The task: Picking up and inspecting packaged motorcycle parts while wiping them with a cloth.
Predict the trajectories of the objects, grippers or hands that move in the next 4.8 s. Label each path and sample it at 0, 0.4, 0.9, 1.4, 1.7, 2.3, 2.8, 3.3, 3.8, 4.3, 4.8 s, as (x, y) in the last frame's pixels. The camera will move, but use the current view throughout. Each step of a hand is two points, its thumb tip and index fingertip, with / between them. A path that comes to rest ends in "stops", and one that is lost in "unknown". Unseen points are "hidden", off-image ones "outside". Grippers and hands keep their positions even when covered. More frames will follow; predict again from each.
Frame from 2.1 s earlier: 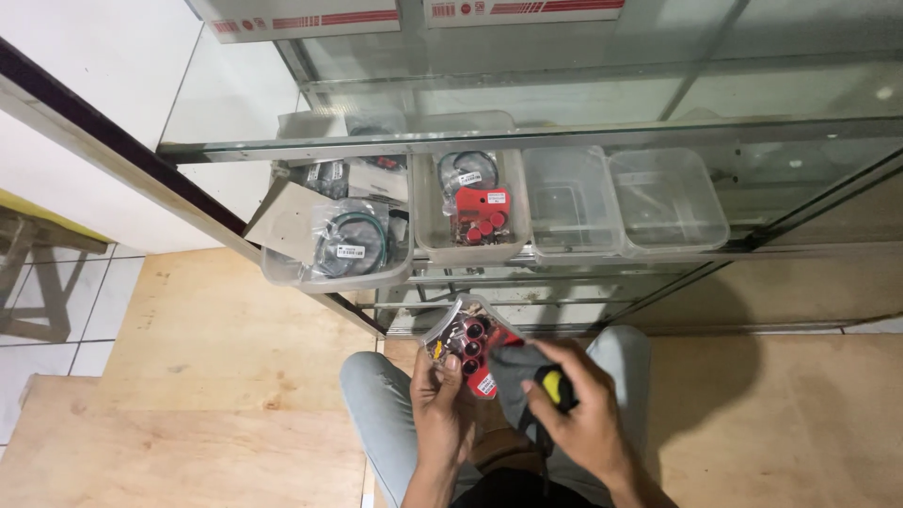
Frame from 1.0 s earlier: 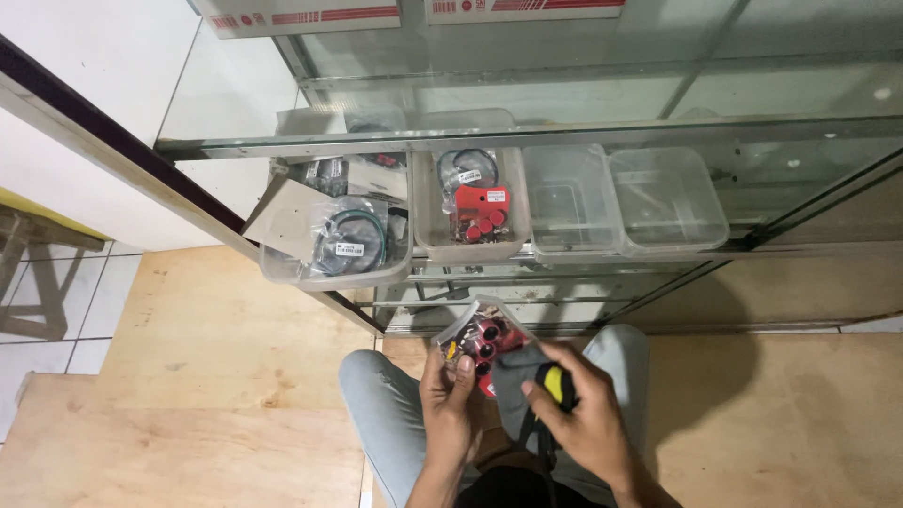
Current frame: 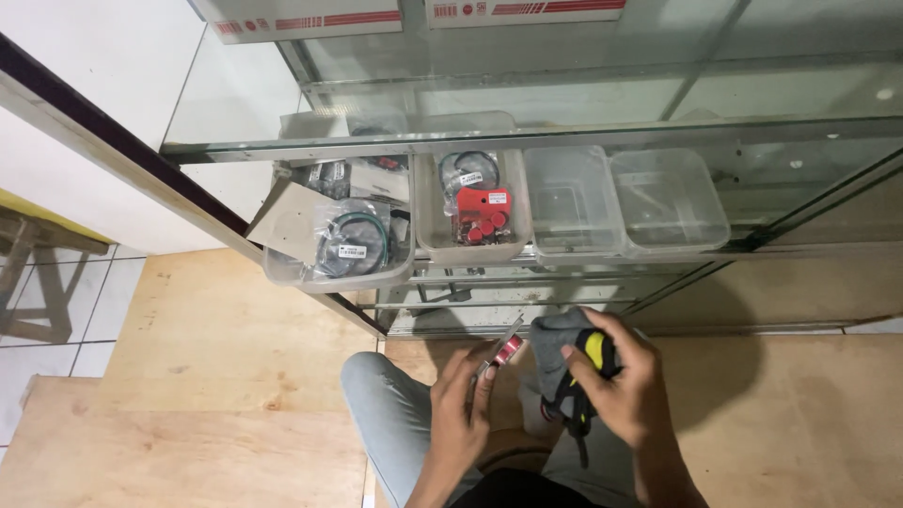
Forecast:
clear blister pack of parts with red card: (504, 351) (507, 346) (496, 367) (468, 346) (459, 340) (494, 371) (475, 342) (476, 338) (474, 347) (470, 342) (471, 338)
gray and yellow cloth: (569, 360) (551, 385) (564, 360) (550, 366) (495, 425) (563, 402) (533, 365) (523, 413) (562, 355) (530, 391) (532, 392)
left hand: (492, 371)/(497, 352) (498, 382)/(506, 353) (483, 384)/(484, 372) (446, 357)/(445, 330) (440, 358)/(435, 344) (483, 395)/(462, 347) (462, 360)/(458, 322) (474, 370)/(466, 333) (486, 377)/(480, 354) (475, 372)/(471, 342) (473, 364)/(474, 343)
right hand: (568, 356)/(583, 314) (551, 390)/(548, 339) (561, 361)/(565, 313) (548, 366)/(560, 325) (496, 429)/(494, 385) (560, 404)/(538, 369) (528, 364)/(538, 323) (522, 405)/(519, 349) (565, 348)/(573, 310) (528, 388)/(536, 349) (527, 391)/(534, 350)

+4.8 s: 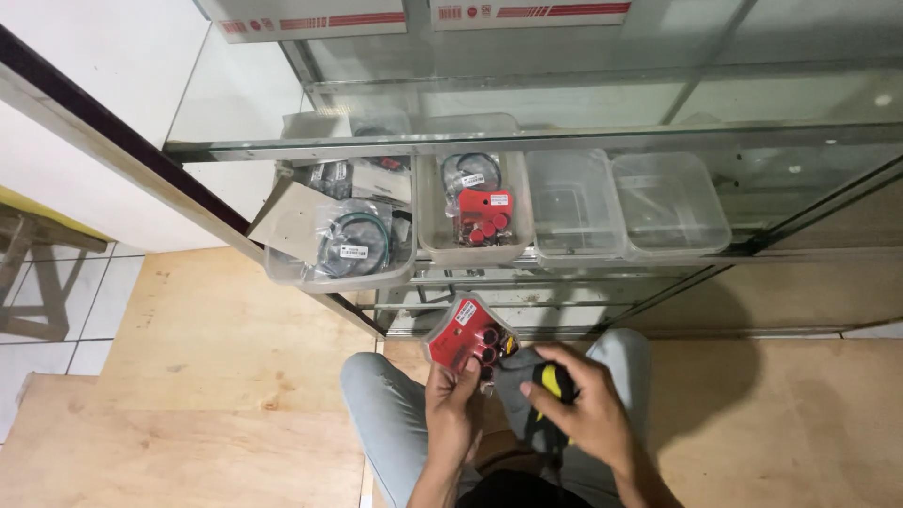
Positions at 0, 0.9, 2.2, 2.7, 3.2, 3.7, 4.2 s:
clear blister pack of parts with red card: (471, 340) (509, 399) (481, 347) (464, 342) (467, 338) (466, 339) (475, 367)
gray and yellow cloth: (532, 394) (559, 376) (557, 352) (545, 357) (533, 342) (519, 339) (513, 369)
left hand: (473, 366)/(474, 344) (485, 409)/(508, 386) (449, 354)/(469, 354) (435, 360)/(451, 342) (445, 355)/(455, 327) (436, 357)/(461, 330) (442, 346)/(486, 344)
right hand: (527, 393)/(534, 352) (580, 379)/(545, 341) (560, 349)/(575, 311) (550, 347)/(568, 311) (532, 334)/(554, 295) (517, 326)/(539, 285) (508, 370)/(505, 322)

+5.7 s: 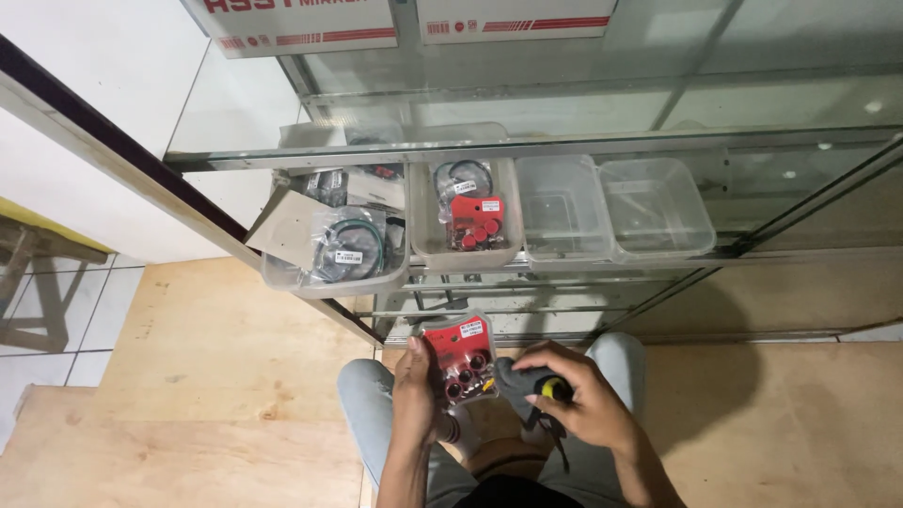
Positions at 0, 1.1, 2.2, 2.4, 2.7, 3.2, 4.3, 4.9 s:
clear blister pack of parts with red card: (460, 358) (475, 360) (460, 367) (463, 371) (468, 377) (467, 374) (466, 380) (448, 360)
gray and yellow cloth: (531, 391) (520, 426) (515, 390) (485, 362) (495, 420) (483, 402) (504, 370) (476, 408)
left hand: (411, 338)/(450, 338) (400, 350)/(423, 302) (388, 363)/(456, 315) (417, 352)/(481, 347) (413, 332)/(483, 322) (399, 339)/(485, 329) (430, 371)/(473, 326) (385, 337)/(437, 321)
right hand: (528, 406)/(515, 368) (547, 454)/(508, 414) (522, 403)/(512, 375) (471, 397)/(454, 379) (517, 464)/(477, 442) (479, 461)/(456, 447) (512, 394)/(495, 350) (492, 444)/(460, 436)

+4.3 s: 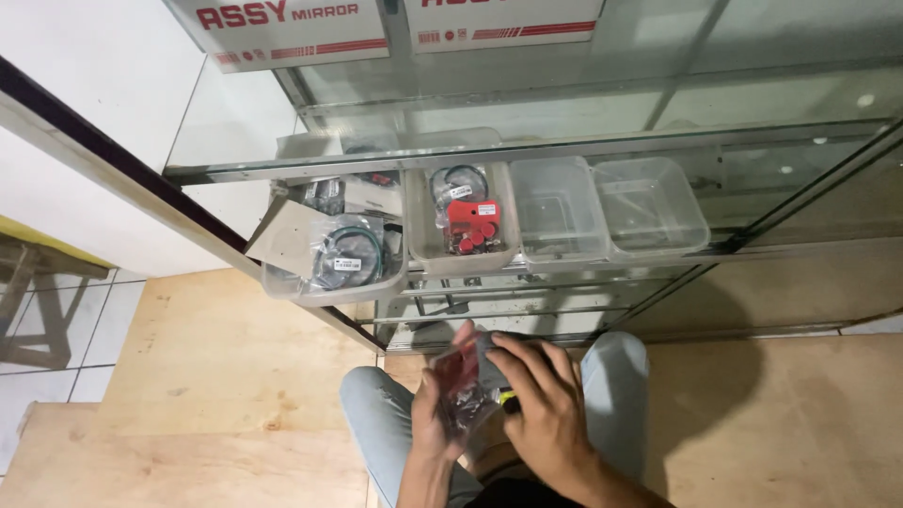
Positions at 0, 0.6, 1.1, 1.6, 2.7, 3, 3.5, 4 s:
clear blister pack of parts with red card: (463, 382) (444, 363) (499, 353) (457, 350) (505, 414) (495, 422) (507, 409) (481, 364)
gray and yellow cloth: (501, 371) (474, 410) (551, 398) (546, 397) (536, 389) (517, 385) (533, 360) (561, 347)
left hand: (426, 374)/(470, 328) (382, 342)/(433, 324) (478, 381)/(433, 314) (453, 358)/(434, 327) (509, 430)/(511, 380) (498, 419)/(498, 375) (501, 436)/(502, 382) (490, 383)/(475, 354)
right hand: (510, 395)/(491, 352) (491, 446)/(458, 439) (544, 388)/(555, 348) (535, 405)/(541, 365) (528, 401)/(515, 355) (507, 394)/(506, 356) (522, 371)/(524, 328) (549, 339)/(556, 303)

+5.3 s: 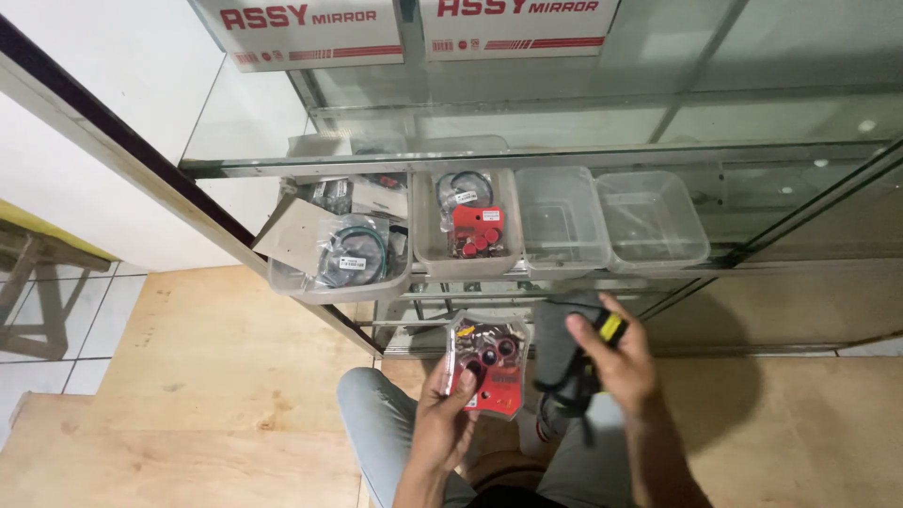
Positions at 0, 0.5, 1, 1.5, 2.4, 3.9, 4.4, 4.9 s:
clear blister pack of parts with red card: (485, 364) (476, 355) (452, 335) (461, 344) (474, 349) (488, 357) (496, 372) (467, 346)
gray and yellow cloth: (573, 347) (566, 371) (535, 388) (522, 360) (539, 317) (540, 337) (528, 333) (517, 363)
left hand: (468, 376)/(469, 346) (461, 370)/(464, 345) (446, 357)/(435, 318) (467, 379)/(442, 334) (451, 353)/(460, 329) (472, 355)/(483, 332) (491, 374)/(500, 364) (456, 357)/(463, 340)
right hand: (574, 328)/(575, 325) (563, 359)/(564, 340) (531, 378)/(540, 347) (516, 344)/(530, 327) (533, 342)/(532, 324) (531, 359)/(538, 352) (549, 348)/(524, 340) (538, 404)/(509, 362)

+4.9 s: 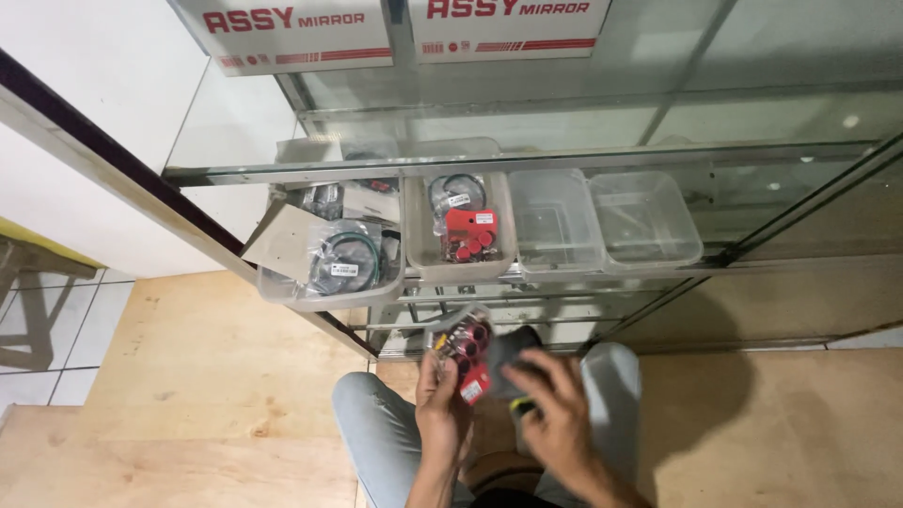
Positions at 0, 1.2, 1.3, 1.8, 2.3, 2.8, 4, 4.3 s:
clear blister pack of parts with red card: (463, 351) (449, 353) (466, 355) (509, 424) (504, 393) (475, 351) (472, 190) (457, 196)
gray and yellow cloth: (514, 367) (507, 437) (510, 438) (577, 395) (558, 371) (553, 402) (540, 430) (546, 432)
left hand: (452, 362)/(459, 345) (428, 369)/(424, 334) (449, 370)/(424, 333) (497, 410)/(505, 397) (485, 379)/(493, 368) (454, 359)/(455, 348) (448, 184)/(444, 188) (360, 263)/(298, 247)
right hand: (536, 408)/(506, 367) (528, 443)/(506, 423) (542, 442)/(511, 412) (588, 381)/(552, 372) (545, 401)/(549, 381) (552, 428)/(561, 409) (556, 444)/(555, 426) (562, 442)/(551, 420)

